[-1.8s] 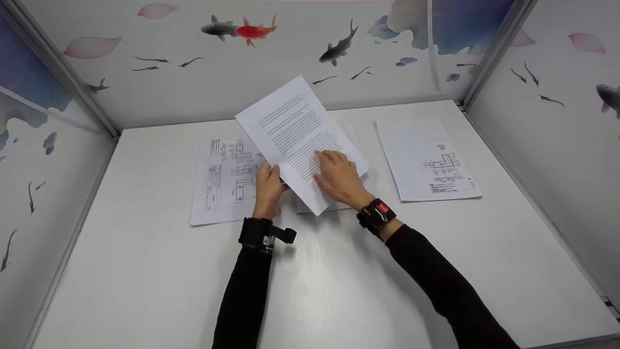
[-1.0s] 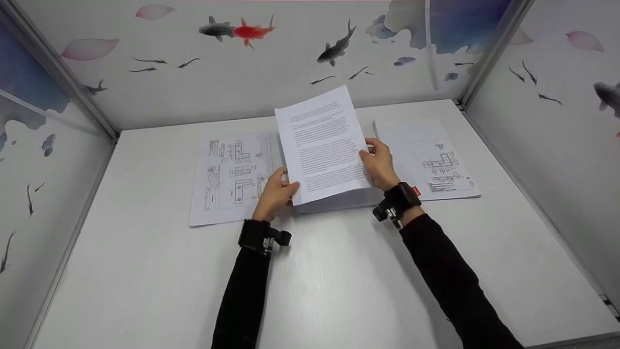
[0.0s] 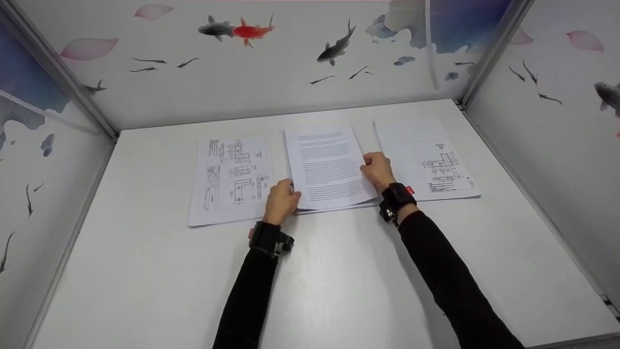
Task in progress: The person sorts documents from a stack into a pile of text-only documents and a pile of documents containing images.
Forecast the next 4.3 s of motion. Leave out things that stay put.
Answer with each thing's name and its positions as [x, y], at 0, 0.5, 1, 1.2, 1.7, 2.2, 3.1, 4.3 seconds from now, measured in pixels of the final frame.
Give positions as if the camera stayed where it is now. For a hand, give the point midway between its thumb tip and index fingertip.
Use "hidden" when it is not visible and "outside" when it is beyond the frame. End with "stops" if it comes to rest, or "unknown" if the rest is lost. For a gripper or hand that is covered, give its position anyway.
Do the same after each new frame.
printed text document: [329, 165] [328, 169] [328, 172] [327, 173] [323, 180] stops
right hand: [366, 164] [370, 172] [373, 176] [373, 177] [371, 173] [398, 167] [403, 159] [409, 160]

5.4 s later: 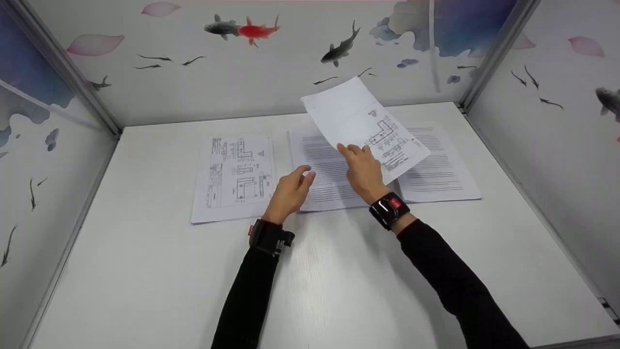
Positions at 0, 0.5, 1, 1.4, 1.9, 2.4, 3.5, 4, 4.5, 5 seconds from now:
sheet with small technical drawing: [365, 129] [313, 136] [288, 140] [276, 148] [272, 144] [264, 140] [249, 147] [232, 160] [235, 173] [236, 175]
left hand: [319, 171] [304, 160] [276, 160] [253, 159] [252, 164] [240, 176] [216, 181] [197, 188] [199, 194] [202, 200]
right hand: [350, 155] [312, 171] [301, 170] [328, 159] [319, 160] [310, 160] [292, 166] [276, 186] [274, 195] [271, 198]

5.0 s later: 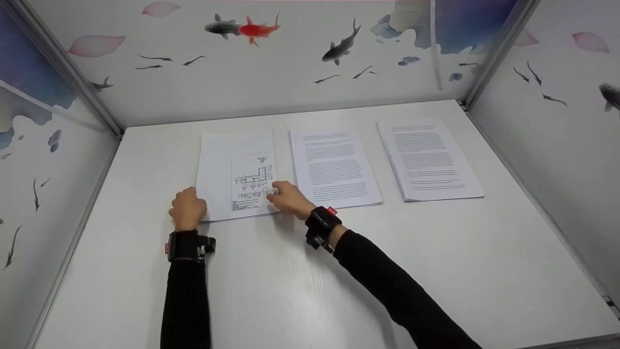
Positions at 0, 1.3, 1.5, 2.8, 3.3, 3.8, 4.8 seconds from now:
printed text document: [428, 158] [428, 158] [428, 158] [432, 156] [435, 157] [437, 158] [390, 141]
left hand: [204, 200] [236, 178] [247, 179] [245, 174] [245, 174] [252, 176] [309, 175]
right hand: [273, 197] [370, 156] [395, 164] [417, 154] [410, 163] [416, 161] [370, 148]

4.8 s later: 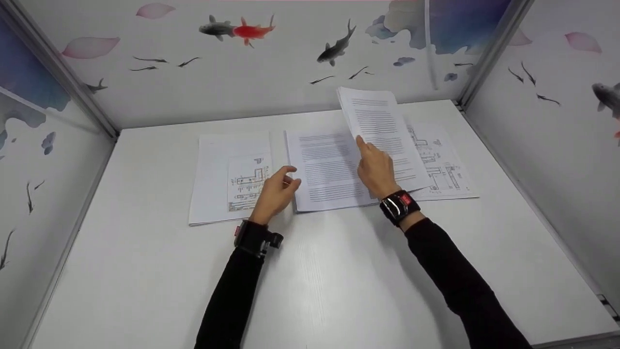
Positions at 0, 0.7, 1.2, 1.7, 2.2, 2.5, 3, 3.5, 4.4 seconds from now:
printed text document: [385, 142] [313, 149] [298, 166] [302, 154] [315, 142] [327, 146] [329, 161] [330, 166] [329, 167]
left hand: [304, 176] [307, 166] [292, 160] [283, 154] [294, 166] [303, 180] [307, 191] [305, 197] [302, 199]
right hand: [366, 149] [311, 175] [324, 161] [339, 156] [354, 149] [364, 149] [363, 156] [364, 163] [365, 171]

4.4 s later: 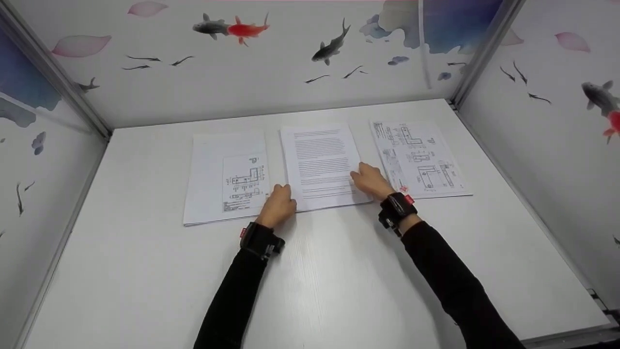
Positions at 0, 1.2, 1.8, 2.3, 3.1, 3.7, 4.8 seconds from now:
technical drawing with red stamp: [418, 157] [418, 157] [423, 156] [426, 156] [425, 156] [407, 147] [306, 145]
left hand: [297, 198] [303, 189] [305, 190] [305, 190] [304, 188] [306, 187] [297, 159]
right hand: [360, 170] [395, 171] [401, 153] [398, 164] [401, 161] [386, 150] [300, 173]

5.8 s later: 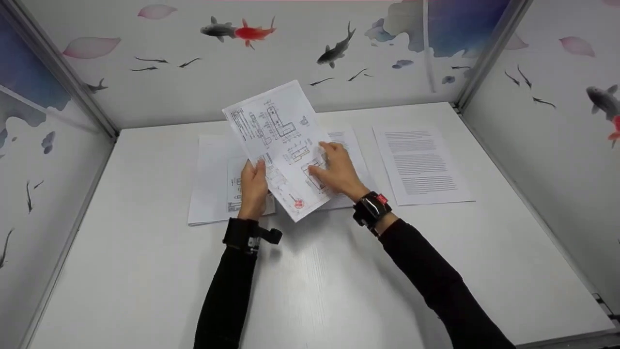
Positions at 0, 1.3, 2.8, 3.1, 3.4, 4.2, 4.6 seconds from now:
technical drawing with red stamp: [282, 148] [255, 144] [233, 175] stops
left hand: [269, 155] [226, 171] [206, 200] [203, 203] [204, 205] [216, 184] [231, 183]
right hand: [318, 157] [292, 163] [276, 201] [277, 201] [276, 201] [311, 165] [354, 159]

